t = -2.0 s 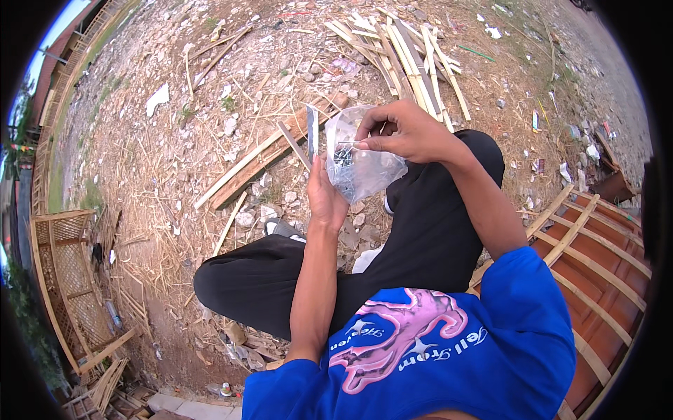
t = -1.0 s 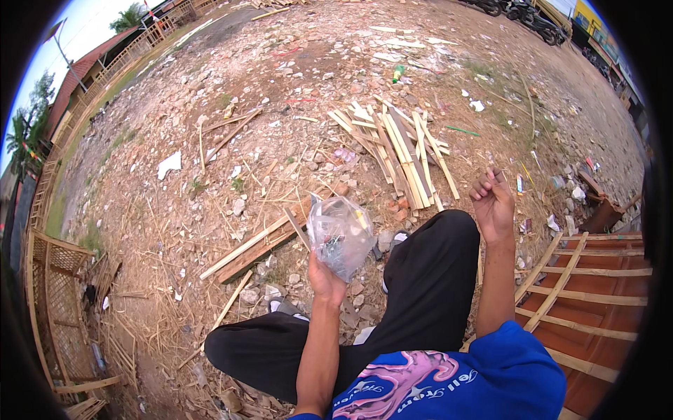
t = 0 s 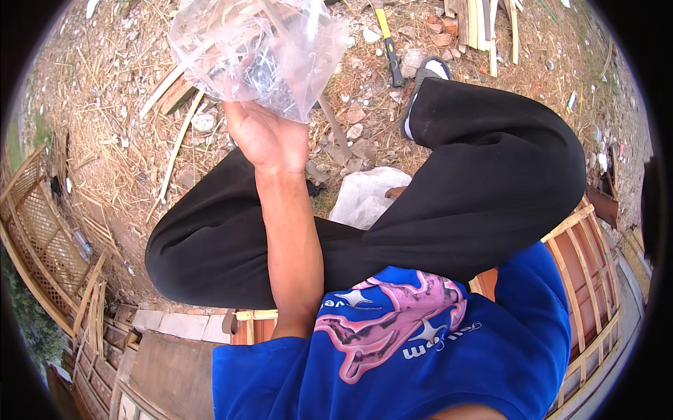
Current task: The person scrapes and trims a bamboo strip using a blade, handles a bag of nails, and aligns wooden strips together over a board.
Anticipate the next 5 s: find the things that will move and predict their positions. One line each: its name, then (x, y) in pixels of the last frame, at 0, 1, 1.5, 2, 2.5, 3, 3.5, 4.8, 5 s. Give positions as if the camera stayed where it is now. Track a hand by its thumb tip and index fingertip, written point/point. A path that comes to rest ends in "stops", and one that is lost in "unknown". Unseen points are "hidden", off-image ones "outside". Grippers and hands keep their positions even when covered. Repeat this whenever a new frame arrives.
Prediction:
clear plastic bag of nails: (260, 55) (289, 51) outside outside (236, 10) hidden outside (427, 30) (427, 30)
pale grey stone block: hidden (412, 227) (514, 138) (513, 120) stops
left hand: (224, 76)/(249, 50) (247, 54)/(270, 44) outside outside (223, 19)/(251, 2) unknown
right hand: (502, 151)/(508, 132) (433, 216)/(430, 187) (523, 151)/(516, 123) (478, 32)/(480, 14) (497, 8)/outside unknown

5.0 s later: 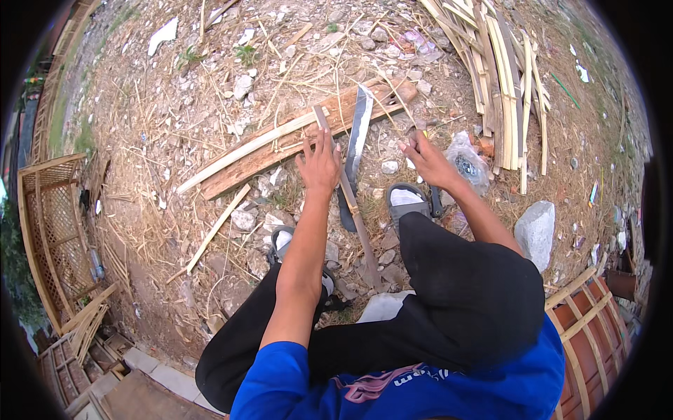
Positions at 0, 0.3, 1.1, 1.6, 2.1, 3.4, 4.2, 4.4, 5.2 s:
bamboo strip with brown back: (350, 196) (353, 201) (354, 201) (355, 200) (355, 197) (353, 192) (357, 183) stops
left hand: (338, 149)/(325, 129) (339, 146)/(328, 131) (340, 148)/(329, 130) (338, 149)/(329, 131) (333, 141)/(325, 127) (321, 136)/(314, 118) (330, 132)/(312, 118) (333, 131)/(320, 121) (298, 134)/(292, 120)
right hand: (406, 146)/(417, 147) (393, 154)/(392, 155) (324, 106)/(325, 101) (322, 109)/(325, 107) (324, 112)/(325, 109) (324, 109)/(328, 107) (328, 111)/(331, 109) (337, 109)/(341, 108) (336, 151)/(345, 136)

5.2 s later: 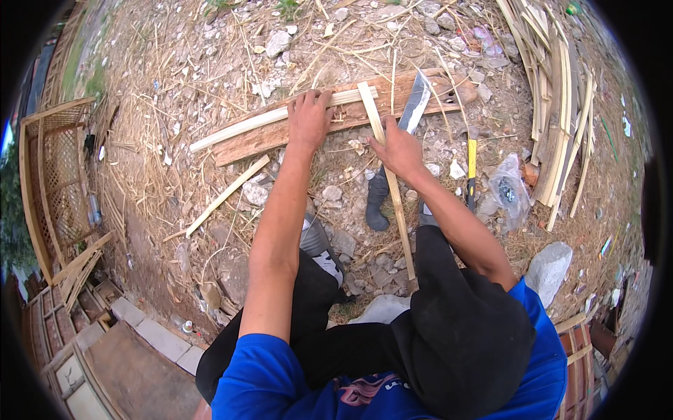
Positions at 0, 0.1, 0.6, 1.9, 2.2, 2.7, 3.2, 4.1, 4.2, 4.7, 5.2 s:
bamboo strip with brown back: (391, 181) (393, 180) (389, 169) (304, 44) (326, 97) (510, 159) (463, 172) (357, 52) (352, 45) (360, 56) (349, 50)
bamboo strip with grey back: (281, 113) (283, 114) (283, 111) (165, 71) (219, 110) (200, 237) (218, 269) (227, 161) (239, 144) (274, 141) (285, 143)
left hand: (333, 109)/(329, 93) (333, 109)/(330, 94) (327, 104)/(326, 85) (170, 93)/(151, 47) (194, 152)/(179, 136) (241, 246)/(273, 279) (308, 301)/(319, 313) (335, 178)/(327, 152) (336, 161)/(332, 137) (345, 139)/(338, 126) (359, 132)/(356, 118)
right hand: (375, 138)/(388, 124) (374, 138)/(388, 125) (371, 122)/(374, 128) (342, 79)/(367, 64) (377, 110)/(418, 91) (450, 176)/(457, 177) (415, 222)/(433, 221) (369, 86)/(371, 81) (365, 87)/(366, 82) (370, 96)/(372, 93) (363, 110)/(372, 104)

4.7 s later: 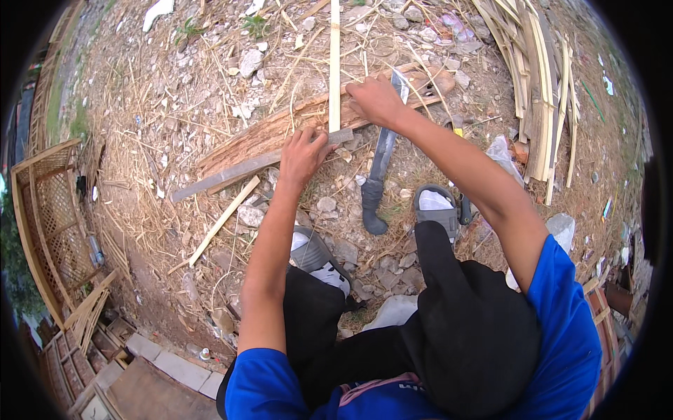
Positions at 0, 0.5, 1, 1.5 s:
bamboo strip with brown back: (335, 63) (324, 59) (333, 73) (332, 77)
bamboo strip with grey back: (263, 161) (274, 161) (276, 153) (272, 155)
left hand: (333, 149)/(325, 137) (346, 140)/(341, 126) (342, 133)/(339, 117) (345, 136)/(342, 120)
right hand: (351, 102)/(353, 98) (346, 117)/(355, 109) (346, 112)/(360, 104) (386, 95)/(382, 98)

